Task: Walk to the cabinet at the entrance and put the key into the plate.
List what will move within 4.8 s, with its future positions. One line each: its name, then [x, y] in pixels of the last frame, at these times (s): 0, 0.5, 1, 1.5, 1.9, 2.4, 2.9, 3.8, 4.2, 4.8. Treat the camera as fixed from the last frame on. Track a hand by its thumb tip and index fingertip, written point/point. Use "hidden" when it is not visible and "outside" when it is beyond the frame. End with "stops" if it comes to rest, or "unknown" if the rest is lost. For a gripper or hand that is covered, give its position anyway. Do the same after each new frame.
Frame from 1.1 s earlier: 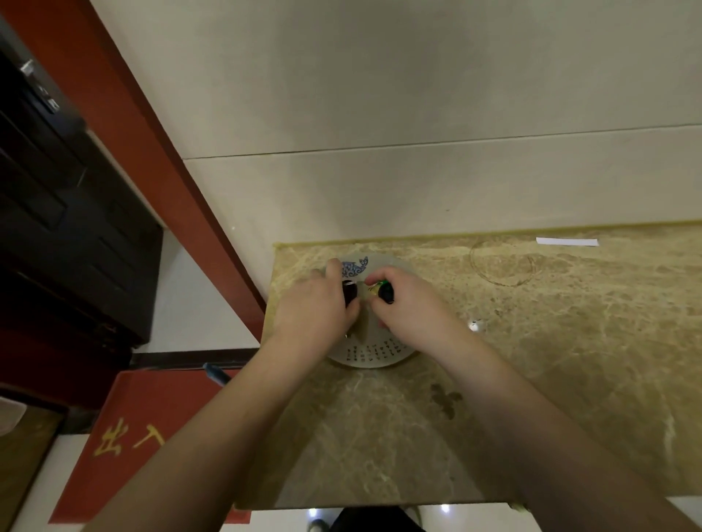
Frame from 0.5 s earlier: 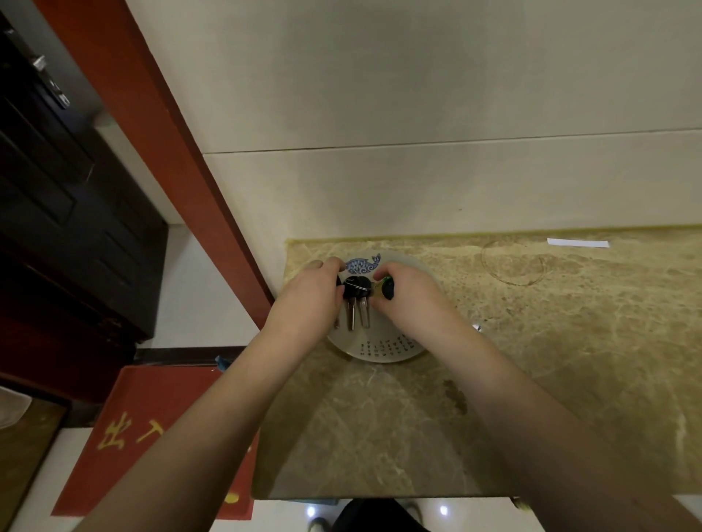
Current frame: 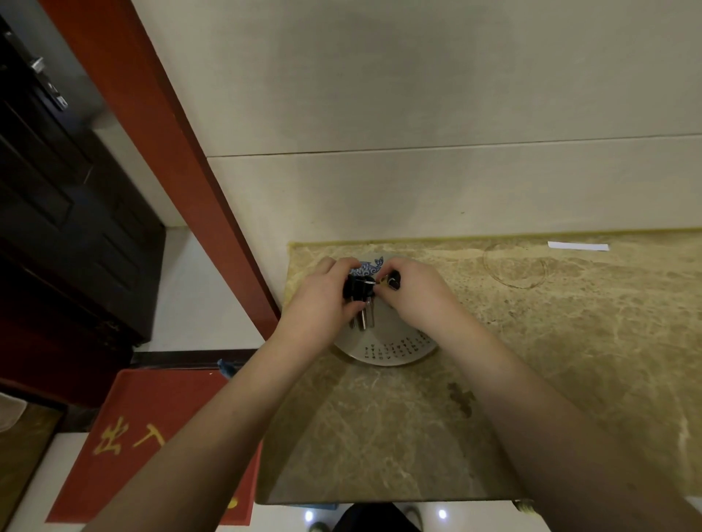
bunch of black-headed keys: [360, 298] [360, 306] [360, 306] [360, 306] [360, 306] [360, 306] [360, 306] [362, 313] [365, 320] [367, 320]
single black-headed key: [394, 281] [388, 277] [368, 285] [363, 286] [360, 281] [349, 293] [349, 298] [352, 321] hidden hidden
green-headed brass key: [384, 286] [379, 285] [375, 277] [371, 269] [379, 272] [401, 288] [411, 287] [399, 291] [398, 301] [400, 311]
small silver keys on ring: hidden [400, 304] [383, 309] [386, 296] [388, 295] [417, 295] [417, 306] [414, 297] [431, 287] [417, 290]
left hand: [362, 301]/[360, 258] [357, 266]/[357, 253] [368, 281]/[364, 258] [363, 278]/[355, 259] [361, 277]/[353, 260] [344, 267]/[344, 267] [353, 270]/[351, 269] [371, 265]/[383, 263] [401, 291]/[391, 271] [393, 309]/[411, 295]
right hand: [375, 282]/[374, 275] [384, 271]/[370, 252] [371, 259]/[352, 259] [383, 258]/[363, 255] [391, 260]/[373, 254] [420, 269]/[404, 261] [428, 276]/[409, 264] [427, 264]/[410, 255] [432, 256]/[425, 253] [418, 263]/[409, 258]

